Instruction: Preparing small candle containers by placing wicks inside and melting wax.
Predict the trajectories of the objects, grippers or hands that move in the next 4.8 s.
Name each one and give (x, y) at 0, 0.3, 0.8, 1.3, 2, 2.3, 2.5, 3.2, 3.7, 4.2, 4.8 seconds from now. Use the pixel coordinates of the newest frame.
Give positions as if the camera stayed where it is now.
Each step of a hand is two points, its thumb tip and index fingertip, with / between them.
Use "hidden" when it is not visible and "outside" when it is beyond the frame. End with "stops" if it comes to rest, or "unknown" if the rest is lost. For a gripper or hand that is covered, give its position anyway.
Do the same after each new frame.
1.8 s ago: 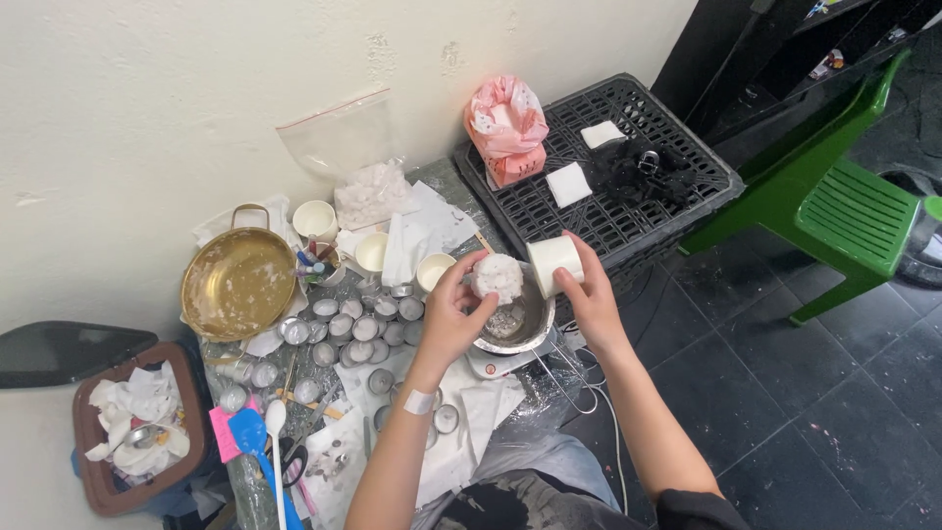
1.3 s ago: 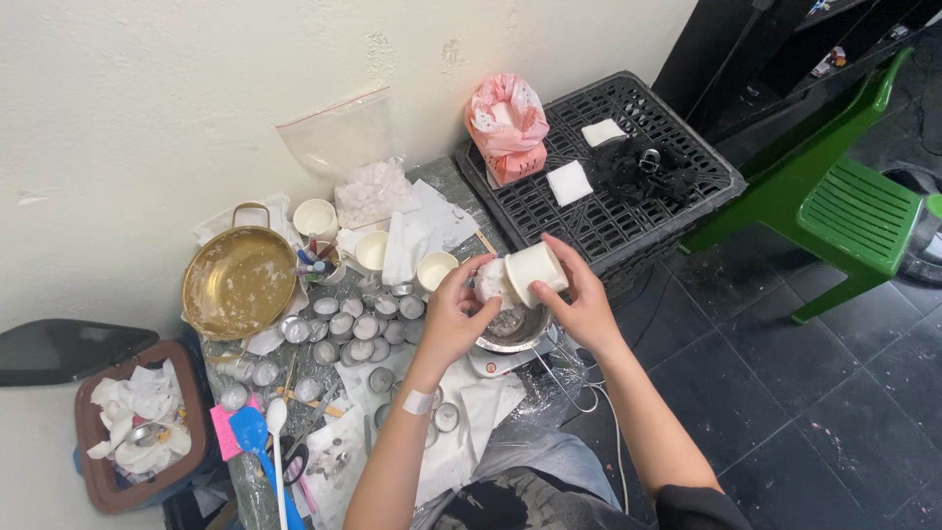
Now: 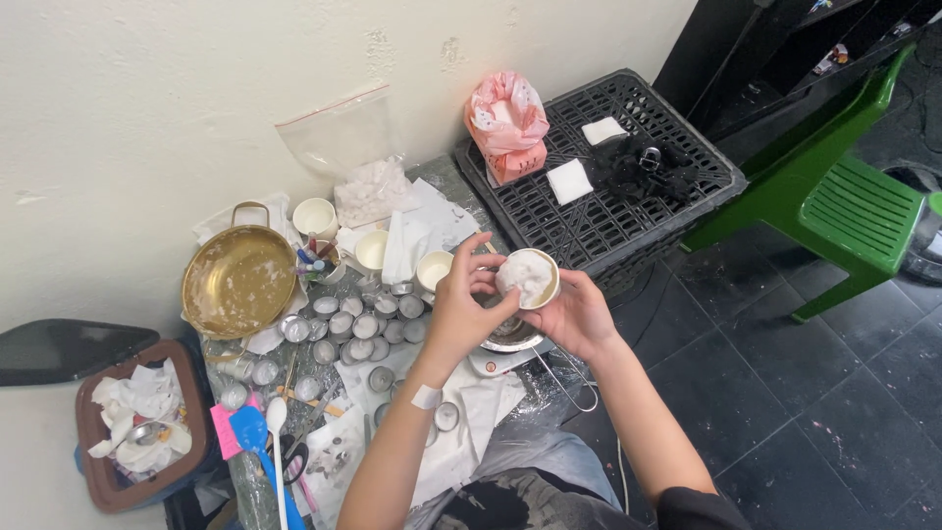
white paper cup: (533, 280) (539, 281) (547, 273) (562, 274) (547, 291) (544, 292) (556, 285) (554, 289) (552, 292) (551, 293) (543, 295)
white wax lump: (521, 277) (534, 275) (545, 269) (561, 271) (547, 288) (544, 287) (554, 282) (554, 286) (549, 288) stops
left hand: (518, 292)/(488, 234) (525, 289)/(516, 251) (503, 272)/(510, 256) (509, 301)/(525, 289) (511, 321)/(505, 274) (517, 309)/(510, 272) (515, 300)/(511, 267) (520, 306)/(516, 302) (519, 307)/(515, 298) (503, 292)/(513, 282) (531, 338)/(506, 257)
right hand: (560, 267)/(519, 266) (566, 270)/(519, 266) (580, 262)/(534, 256) (597, 264)/(548, 259) (577, 279)/(522, 273) (576, 282)/(526, 279) (587, 276)/(542, 272) (587, 278)/(544, 273) (587, 278)/(544, 277) (583, 282)/(544, 277) (573, 287)/(520, 284)

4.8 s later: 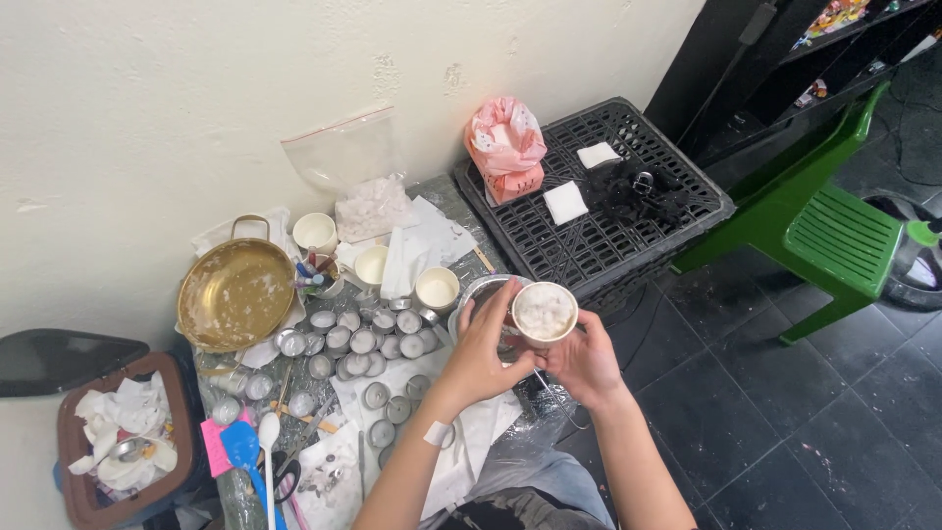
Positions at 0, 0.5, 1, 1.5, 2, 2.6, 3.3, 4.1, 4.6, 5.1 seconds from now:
white paper cup: (543, 317) (501, 339) (481, 338) (485, 334) (487, 322) (473, 309) (374, 417) (307, 485) stops
white wax lump: (543, 311) (505, 336) (496, 327) (496, 325) (507, 311) (518, 303) (499, 307) (492, 317) stops
left hand: (531, 359)/(508, 278) (511, 375)/(472, 284) (501, 371)/(454, 289) (502, 364)/(464, 292) (498, 353)/(466, 285) (451, 327)/(465, 279) (393, 444)/(339, 407) (337, 507)/(269, 478) stops
right hand: (573, 310)/(520, 305) (516, 351)/(509, 303) (509, 338)/(513, 304) (499, 344)/(511, 311) (511, 319)/(516, 288) (535, 290)/(524, 273) (488, 328)/(491, 281) (487, 334)/(481, 323) (485, 339)/(476, 308) (481, 336)/(482, 316)

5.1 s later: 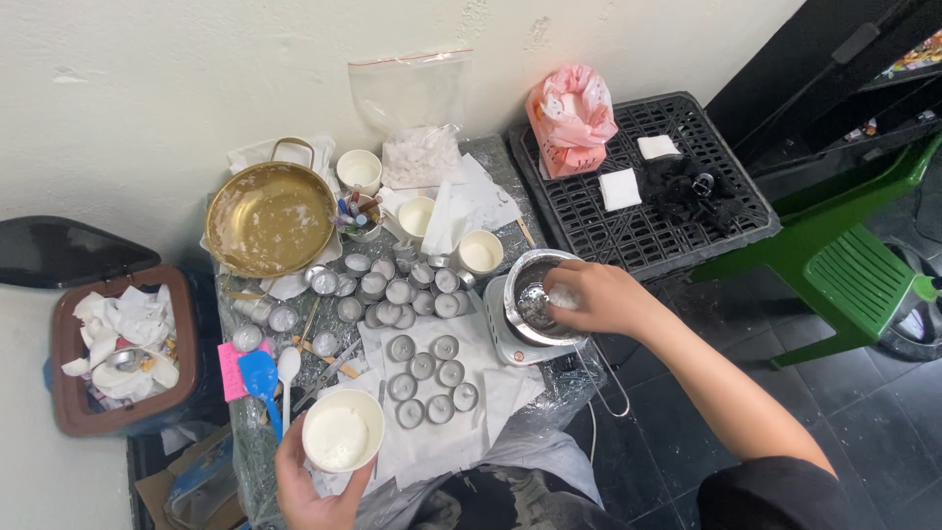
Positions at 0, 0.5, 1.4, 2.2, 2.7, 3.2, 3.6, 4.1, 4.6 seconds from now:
white paper cup: (343, 428) (350, 428) (355, 426) (354, 427) (350, 430) (352, 429) (353, 429) (356, 427) (364, 424)
left hand: (370, 456)/(306, 418) (375, 456)/(308, 417) (378, 456)/(313, 416) (377, 456)/(313, 417) (377, 458)/(308, 417) (377, 458)/(312, 417) (377, 458)/(313, 417) (380, 457)/(317, 416) (389, 453)/(330, 409)
right hand: (550, 312)/(552, 292) (551, 314)/(555, 287) (548, 302)/(547, 297) (555, 315)/(537, 282) (539, 304)/(535, 285) (551, 309)/(544, 281) (563, 278)/(547, 269) (560, 319)/(550, 269) (553, 312)/(547, 266)

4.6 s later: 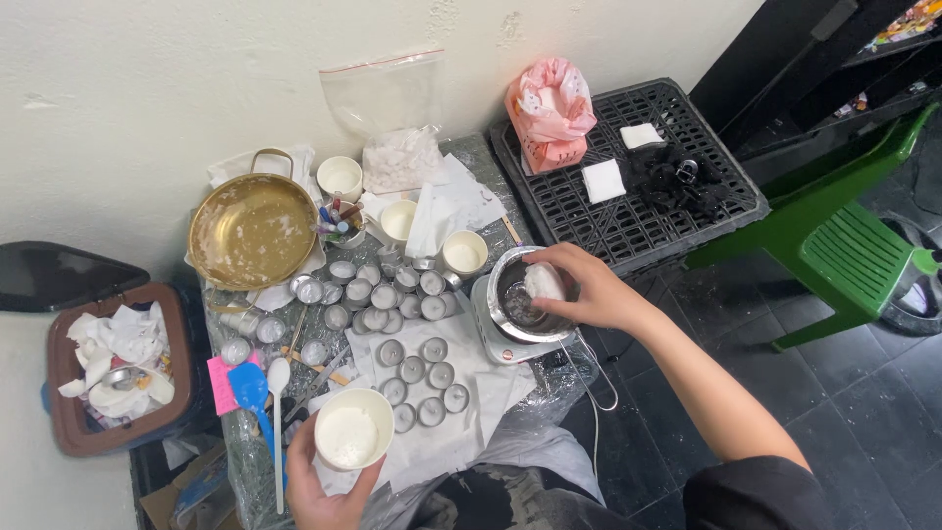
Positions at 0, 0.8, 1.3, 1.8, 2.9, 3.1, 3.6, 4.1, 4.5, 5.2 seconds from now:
white paper cup: (353, 428) (354, 429) (409, 385) (467, 359) (504, 320) (455, 336) (351, 423) (352, 375) (358, 368) (345, 371)
white wax lump: (543, 284) (553, 291) (551, 281) (563, 286) (507, 315) (454, 333) (343, 428) (351, 372) (357, 365) (345, 368)
left hand: (380, 455)/(318, 416) (379, 457)/(317, 417) (428, 410)/(380, 373) (482, 391)/(440, 341) (514, 352)/(480, 302) (473, 367)/(437, 324) (385, 430)/(329, 402) (378, 387)/(328, 361) (382, 382)/(333, 353) (562, 361)/(569, 308)
right hand: (536, 306)/(528, 260) (546, 313)/(569, 277) (547, 309)/(563, 262) (555, 313)/(572, 269) (568, 277)/(553, 261) (543, 298)/(550, 289) (546, 294)/(527, 270) (563, 289)/(544, 271) (566, 297)/(545, 273) (607, 300)/(567, 277)

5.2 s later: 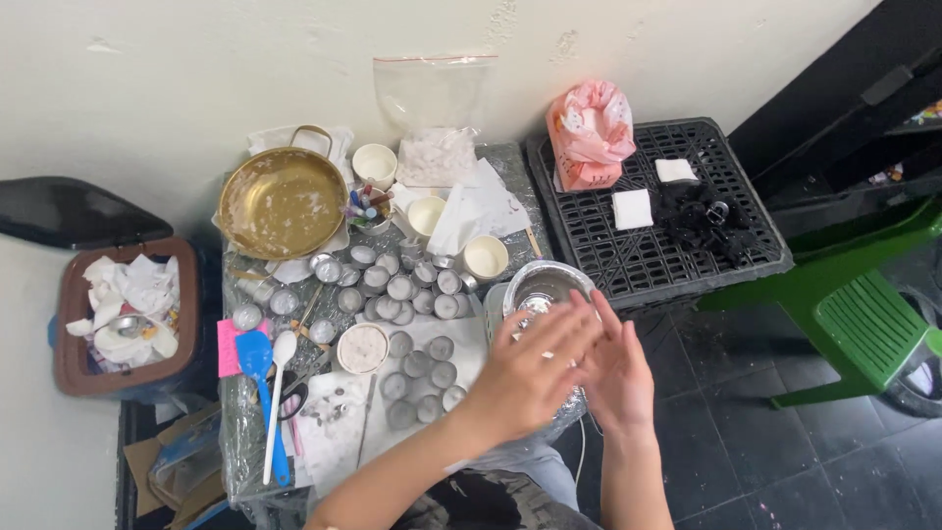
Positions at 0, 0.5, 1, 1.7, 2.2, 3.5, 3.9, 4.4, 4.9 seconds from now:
white paper cup: (362, 350) (362, 350) (362, 350) (366, 345) (392, 320) (481, 247) stops
white wax lump: (362, 347) (362, 347) (362, 347) (366, 344) (391, 317) (481, 244) stops
white plastic spoon: (275, 397) (275, 397) (275, 397) (275, 397) (275, 397) (275, 397) (275, 397) (278, 362) (245, 354)
left hand: (580, 375)/(596, 323) (642, 379)/(636, 312) (607, 325)/(614, 283) (368, 376)/(333, 327) (406, 344)/(367, 282) (607, 378)/(621, 324) (357, 370)/(322, 336) (277, 397)/(268, 391) (232, 368)/(221, 366)
right hand: (630, 322)/(592, 293) (655, 315)/(594, 294) (687, 336)/(630, 298) (638, 356)/(630, 303) (639, 350)/(653, 309) (678, 329)/(607, 312) (663, 349)/(705, 300) (655, 374)/(681, 353) (593, 407)/(593, 389)

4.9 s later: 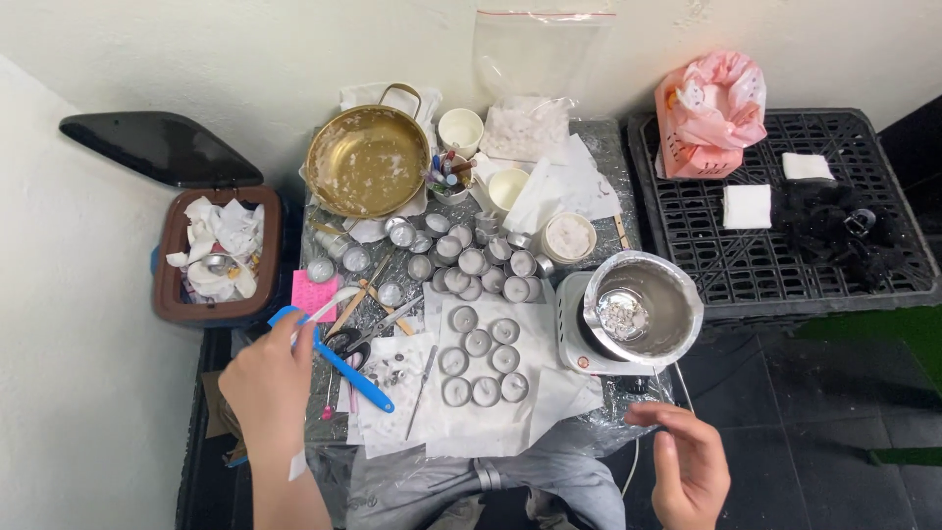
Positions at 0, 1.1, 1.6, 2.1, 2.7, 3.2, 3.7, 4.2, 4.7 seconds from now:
white plastic spoon: (319, 312) (496, 376) (503, 388) (507, 390) (507, 391) (507, 390) (505, 392) (508, 395) (513, 395)
left hand: (307, 323)/(297, 320) (445, 408)/(448, 390) (446, 415)/(454, 400) (450, 415)/(453, 399) (456, 421)/(451, 405) (458, 423)/(453, 407) (468, 423)/(460, 407) (473, 424)/(464, 410) (477, 424)/(468, 410)
right hand: (668, 435)/(672, 416) (557, 391)/(551, 372) (582, 381)/(593, 357) (578, 364)/(588, 355) (572, 355)/(583, 346) (573, 351)/(581, 343) (567, 353)/(584, 343) (548, 362)/(581, 332) (556, 361)/(585, 337)

